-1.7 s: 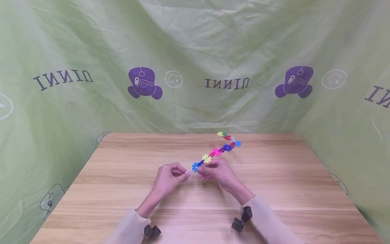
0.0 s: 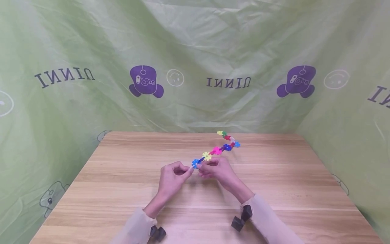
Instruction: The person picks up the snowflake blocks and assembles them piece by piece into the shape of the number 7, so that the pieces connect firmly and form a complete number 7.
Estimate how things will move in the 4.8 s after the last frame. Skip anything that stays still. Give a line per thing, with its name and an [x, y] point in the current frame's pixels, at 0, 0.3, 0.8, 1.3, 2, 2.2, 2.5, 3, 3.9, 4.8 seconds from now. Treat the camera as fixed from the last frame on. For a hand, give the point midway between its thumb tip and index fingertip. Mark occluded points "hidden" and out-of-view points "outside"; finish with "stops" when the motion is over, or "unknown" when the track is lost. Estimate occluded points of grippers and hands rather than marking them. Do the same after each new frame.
multicolored snowflake block chain: [217, 150] [215, 150] [217, 151] [215, 153] [210, 160] [208, 162] [206, 166] [204, 170] [207, 173] [206, 173]
white snowflake block: [191, 167] [190, 167] [192, 169] [191, 175] [193, 187] [192, 192] [192, 197] [196, 203] [202, 207] [204, 204]
left hand: [191, 172] [191, 171] [192, 173] [193, 180] [181, 166] [181, 160] [182, 153] [184, 151] [183, 155] [182, 154]
right hand: [199, 168] [203, 162] [213, 153] [213, 156] [208, 164] [206, 167] [204, 171] [202, 176] [206, 179] [209, 179]

